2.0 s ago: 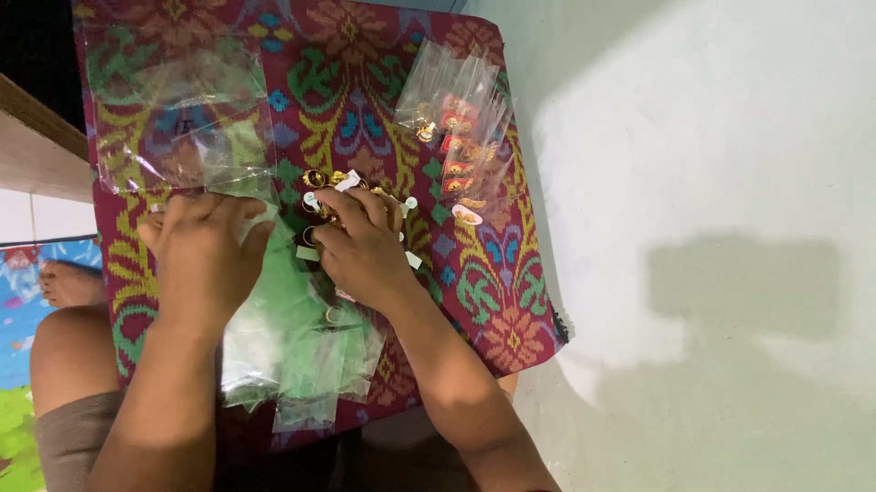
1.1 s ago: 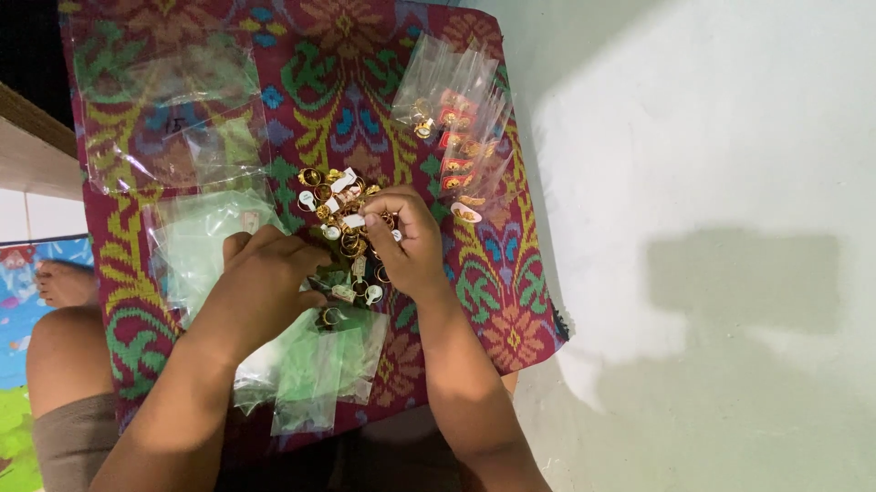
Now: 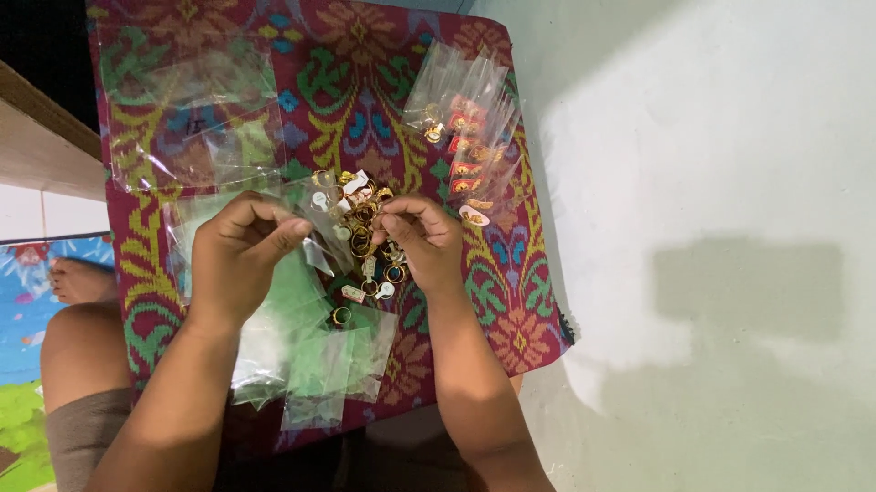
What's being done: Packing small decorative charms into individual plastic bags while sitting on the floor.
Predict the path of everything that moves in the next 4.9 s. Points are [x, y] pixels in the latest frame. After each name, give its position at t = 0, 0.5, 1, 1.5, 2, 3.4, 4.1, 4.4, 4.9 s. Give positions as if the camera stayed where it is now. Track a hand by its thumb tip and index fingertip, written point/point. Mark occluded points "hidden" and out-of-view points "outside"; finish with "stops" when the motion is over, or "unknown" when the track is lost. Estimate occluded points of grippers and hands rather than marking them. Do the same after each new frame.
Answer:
small clear plastic bag: [304, 230] [279, 201] [290, 209] [296, 205] [295, 206] [290, 191] [294, 194] [291, 199] [313, 229]
gold ring charm: [378, 215] [370, 223] [369, 215] [371, 218] [371, 216] [367, 214] [368, 213] [356, 225] [347, 228]
left hand: [311, 225]/[297, 228] [287, 205]/[266, 201] [303, 212]/[267, 201] [317, 222]/[281, 206] [313, 220]/[278, 204] [312, 212]/[283, 191] [307, 214]/[262, 191] [324, 225]/[297, 206] [355, 260]/[347, 213]
right hand: [388, 221]/[387, 213] [381, 223]/[378, 210] [383, 223]/[386, 207] [380, 223]/[382, 211] [384, 218]/[387, 206] [378, 219]/[384, 209] [380, 217]/[382, 208] [369, 228]/[361, 212] [357, 224]/[356, 217]

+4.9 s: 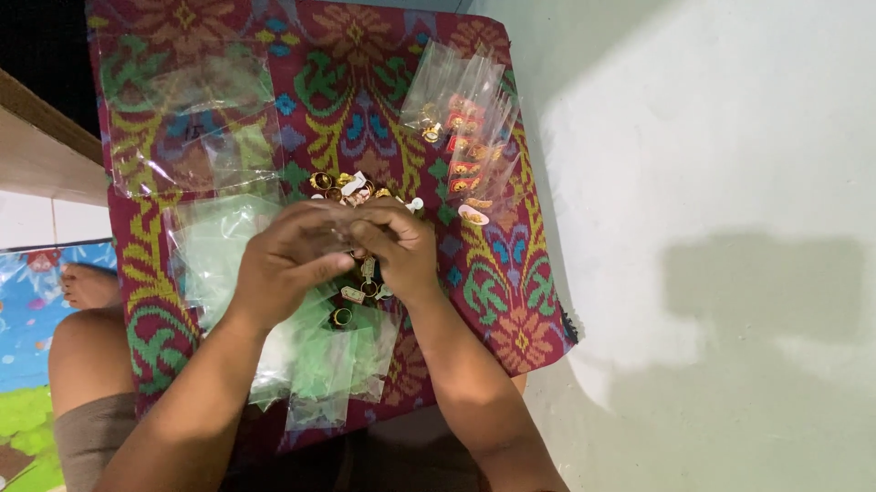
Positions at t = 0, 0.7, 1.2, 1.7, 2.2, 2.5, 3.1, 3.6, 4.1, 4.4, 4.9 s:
small clear plastic bag: [312, 230] [265, 196] [268, 196] [269, 200] [277, 204] [282, 207] [321, 232] [334, 247] [346, 266] [344, 261] [344, 258]
left hand: [354, 261]/[345, 213] [319, 222]/[287, 188] [326, 221]/[292, 192] [337, 224]/[301, 191] [340, 235]/[311, 201] [341, 234]/[311, 203] [249, 204]/[297, 197] [305, 234]/[336, 211] [355, 250]/[360, 246] [346, 245]/[350, 240] [344, 241]/[348, 237]
right hand: [356, 225]/[355, 218] [362, 226]/[364, 211] [359, 229]/[360, 215] [358, 228]/[361, 215] [351, 230]/[356, 222] [352, 228]/[354, 218] [373, 225]/[376, 215] [373, 220]/[369, 212] [361, 228]/[353, 221] [370, 227]/[357, 226] [372, 227]/[357, 228]

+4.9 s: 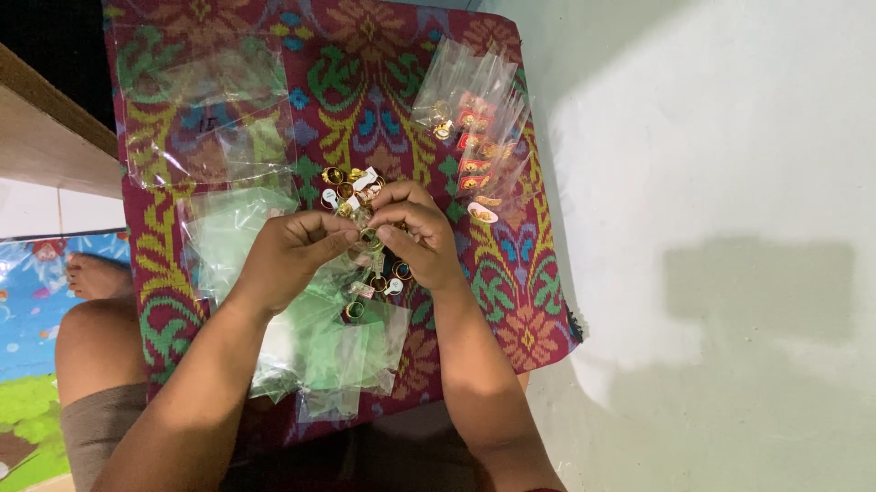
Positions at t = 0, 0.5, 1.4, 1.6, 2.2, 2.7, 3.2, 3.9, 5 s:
small clear plastic bag: [353, 254] [355, 254] [364, 247] [364, 248] [362, 246] [353, 197] [361, 207] [365, 208] [371, 212]
gold ring charm: [368, 235] [368, 236] [368, 241] [368, 241] [366, 240] [381, 207] [354, 225] [351, 232] [350, 223]
left hand: [354, 238]/[357, 233] [350, 237]/[354, 231] [365, 260]/[360, 237] [364, 259]/[361, 237] [361, 257]/[356, 234] [334, 234]/[346, 192] [342, 226]/[331, 211] [347, 234]/[332, 204] [341, 226]/[326, 203]
right hand: [382, 224]/[367, 224] [372, 237]/[370, 229] [392, 238]/[370, 233] [404, 208]/[387, 247] [367, 247]/[370, 230] [390, 211]/[394, 201] [368, 225]/[366, 213] [381, 234]/[360, 221] [369, 236]/[365, 222]

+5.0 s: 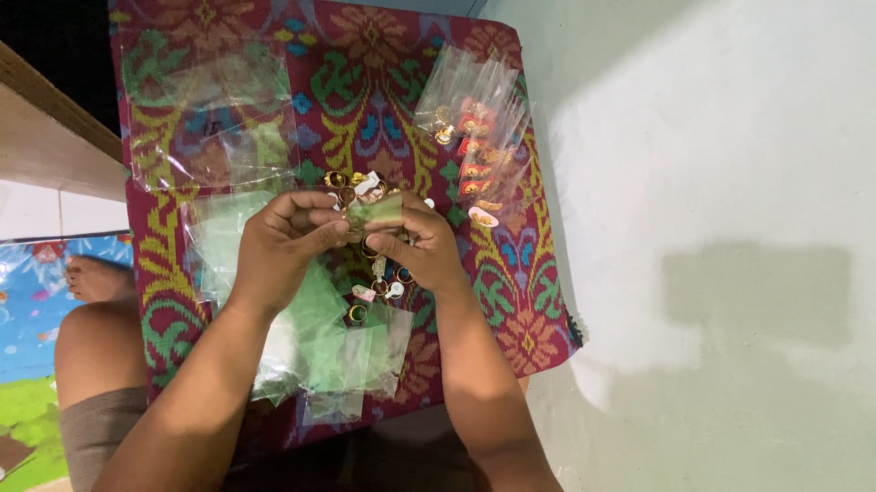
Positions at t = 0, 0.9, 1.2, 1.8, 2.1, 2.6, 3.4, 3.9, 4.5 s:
small clear plastic bag: [372, 213] [353, 205] [348, 207] [357, 208] [356, 202] [376, 213] [376, 208] stops
left hand: [343, 227]/[328, 204] [343, 224]/[332, 206] [343, 229]/[333, 208] [348, 232]/[339, 209] [335, 224]/[329, 203] [343, 227]/[332, 205] [344, 228]/[332, 204] [328, 215]/[324, 198] [337, 224]/[326, 200]
right hand: [371, 237]/[367, 223] [367, 246]/[364, 214] [365, 250]/[363, 215] [374, 235]/[364, 216] [382, 231]/[371, 213] [377, 244]/[361, 214] [376, 234]/[356, 220] [394, 215]/[361, 213] [369, 252]/[358, 214]

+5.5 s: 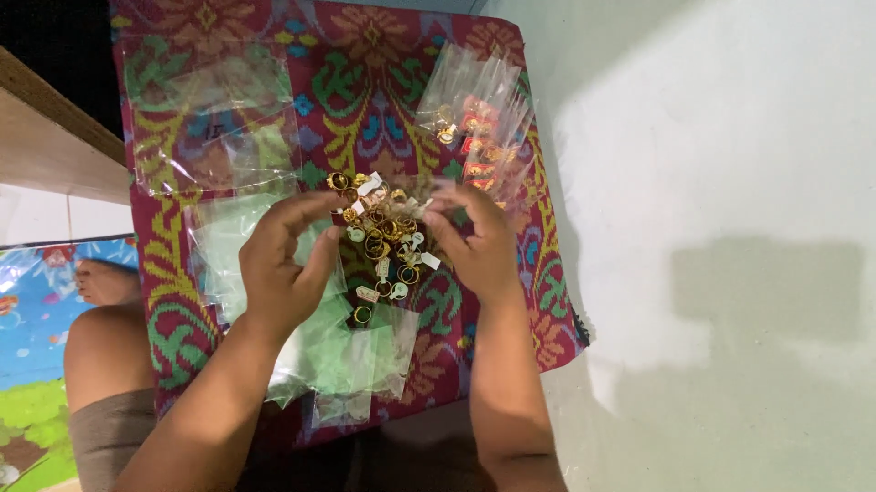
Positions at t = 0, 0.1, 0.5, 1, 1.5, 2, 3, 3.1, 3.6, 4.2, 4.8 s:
small clear plastic bag: [418, 198] [419, 195] [451, 104] [444, 100] [456, 100] stops
gold ring charm: [398, 206] [401, 206] [445, 135] stops
small clear plastic bag: hidden hidden [303, 250] [303, 250] [303, 250] [284, 235] [311, 256] [316, 255] [328, 256] [332, 257] [331, 263]
gold ring charm: hidden hidden hidden hidden hidden hidden [389, 192] [389, 196] [395, 203] [428, 203] [412, 207]
left hand: [333, 225]/[324, 196] [327, 225]/[329, 206] [291, 215]/[274, 187] [284, 218]/[261, 195] [278, 225]/[264, 201] [261, 202]/[257, 195] [312, 207]/[286, 182] [319, 213]/[291, 183] [338, 222]/[325, 202] [338, 226]/[327, 209] [341, 231]/[328, 211]
right hand: [427, 211]/[431, 195] [429, 204]/[434, 184] [472, 128]/[466, 88] [470, 110]/[459, 82] [423, 142]/[434, 126] [368, 236]/[389, 179] [398, 206]/[401, 205] [405, 204]/[403, 205] [409, 202]/[407, 198] [434, 197]/[429, 192] [408, 207]/[419, 198]

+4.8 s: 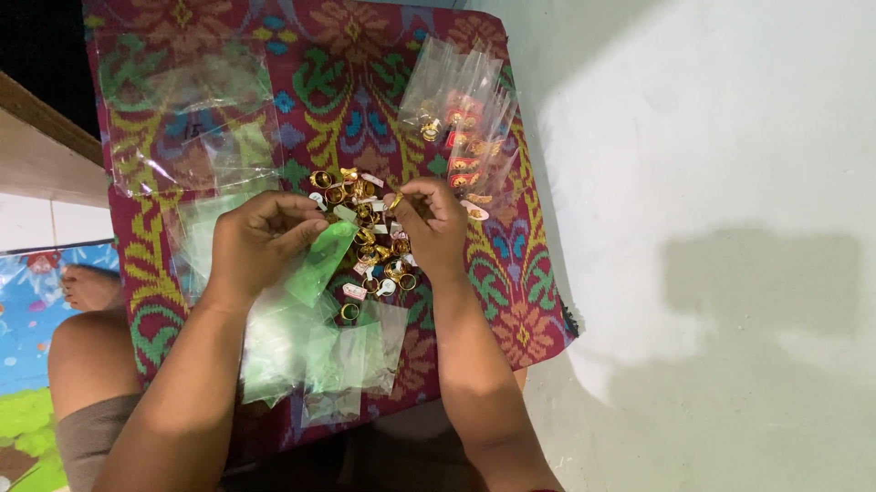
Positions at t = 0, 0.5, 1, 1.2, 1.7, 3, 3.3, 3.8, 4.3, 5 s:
gold ring charm: [394, 201] [410, 191] [358, 207] [353, 210] [350, 217] [347, 208] [347, 211] [353, 222] stops
left hand: [324, 227]/[310, 207] [322, 222]/[313, 206] [319, 220]/[315, 205] [325, 226]/[319, 203] [329, 235]/[315, 203] [325, 227]/[323, 205] [325, 226]/[324, 203] [328, 234]/[325, 208] [331, 234]/[327, 209] [324, 234]/[328, 214]
right hand: [391, 201]/[401, 192] [409, 188]/[417, 184] [370, 208]/[361, 196] [363, 212]/[360, 194] [360, 215]/[358, 201] [358, 212]/[360, 199] [355, 215]/[355, 204] [360, 219]/[357, 212] [361, 227]/[352, 218] [366, 217]/[363, 214]

